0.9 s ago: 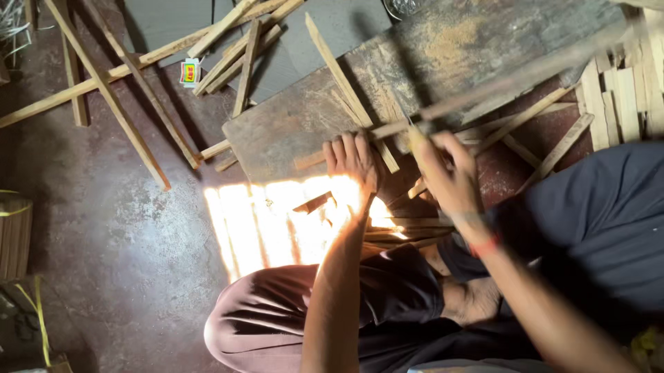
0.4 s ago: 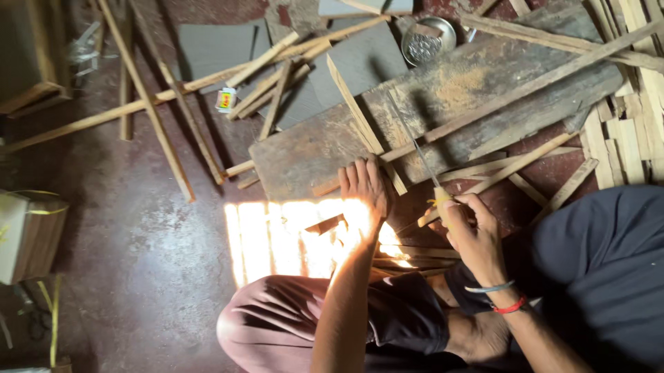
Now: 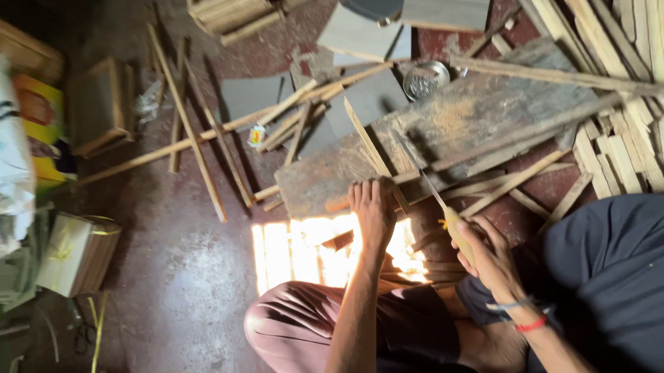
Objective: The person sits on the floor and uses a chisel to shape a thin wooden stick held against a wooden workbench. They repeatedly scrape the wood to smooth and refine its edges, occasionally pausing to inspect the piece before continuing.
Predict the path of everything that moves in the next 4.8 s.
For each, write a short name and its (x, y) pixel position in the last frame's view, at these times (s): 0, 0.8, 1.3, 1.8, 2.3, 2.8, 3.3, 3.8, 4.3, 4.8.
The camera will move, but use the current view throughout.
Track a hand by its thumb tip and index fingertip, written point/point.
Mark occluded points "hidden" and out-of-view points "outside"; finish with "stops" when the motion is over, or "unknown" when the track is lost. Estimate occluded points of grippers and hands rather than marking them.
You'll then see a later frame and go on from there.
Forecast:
small hand saw with yellow handle: (440, 201) (458, 213) (462, 228) (454, 212) (440, 198) (431, 192) (427, 191) (421, 187) (406, 171) (402, 157)
long thin wooden strip: (477, 151) (523, 186) (523, 186) (475, 157) (485, 121) (466, 131) (455, 125) (431, 113) (426, 117) (428, 122)
short wooden stick: (365, 193) (317, 165) (342, 191) (312, 162) stops
left hand: (386, 195)/(383, 179) (320, 199)/(320, 195) (345, 178)/(347, 172) (411, 187)/(390, 174) (395, 182)/(382, 182) (390, 175)/(374, 174) (376, 156)/(373, 163) (375, 159)/(375, 167) stops
right hand: (462, 228)/(457, 228) (471, 233)/(471, 232) (470, 239)/(470, 238) (466, 237)/(463, 234) (455, 218)/(453, 215) (447, 216)/(446, 214) (441, 211)/(440, 211) (437, 213)/(435, 212) (413, 179)/(417, 182) (416, 187)/(422, 191)

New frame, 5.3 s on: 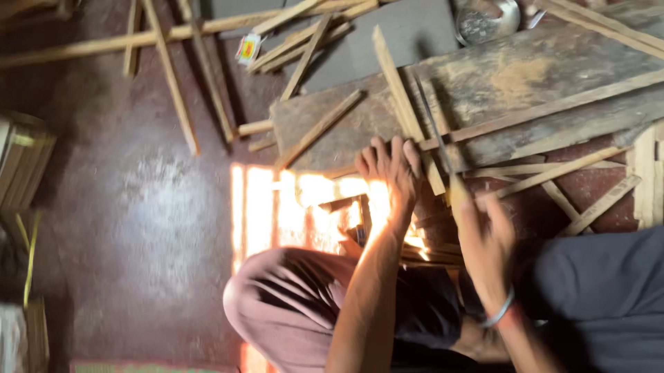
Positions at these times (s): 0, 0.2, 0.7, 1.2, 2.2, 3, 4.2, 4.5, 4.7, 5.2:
small hand saw with yellow handle: (449, 171) (446, 162) (432, 131) (445, 142) (447, 184) (449, 196) (436, 158) (442, 163) (436, 152) (443, 154)
long thin wooden strip: (506, 121) (505, 100) (492, 85) (504, 96) (506, 128) (507, 134) (493, 112) (491, 106) (501, 126) (499, 134)
left hand: (398, 133)/(389, 133) (401, 134)/(394, 132) (398, 135)/(389, 128) (403, 141)/(394, 124) (402, 142)/(388, 127) (398, 148)/(390, 133) (397, 149)/(387, 136) (402, 156)/(393, 139) stops
right hand: (451, 172)/(452, 168) (454, 174)/(454, 171) (452, 171)/(451, 179) (461, 183)/(462, 191) (451, 190)/(449, 198) (454, 192)/(454, 205) (454, 191)/(452, 202) (461, 194)/(461, 205) (454, 180)/(454, 185) (457, 182)/(454, 188)

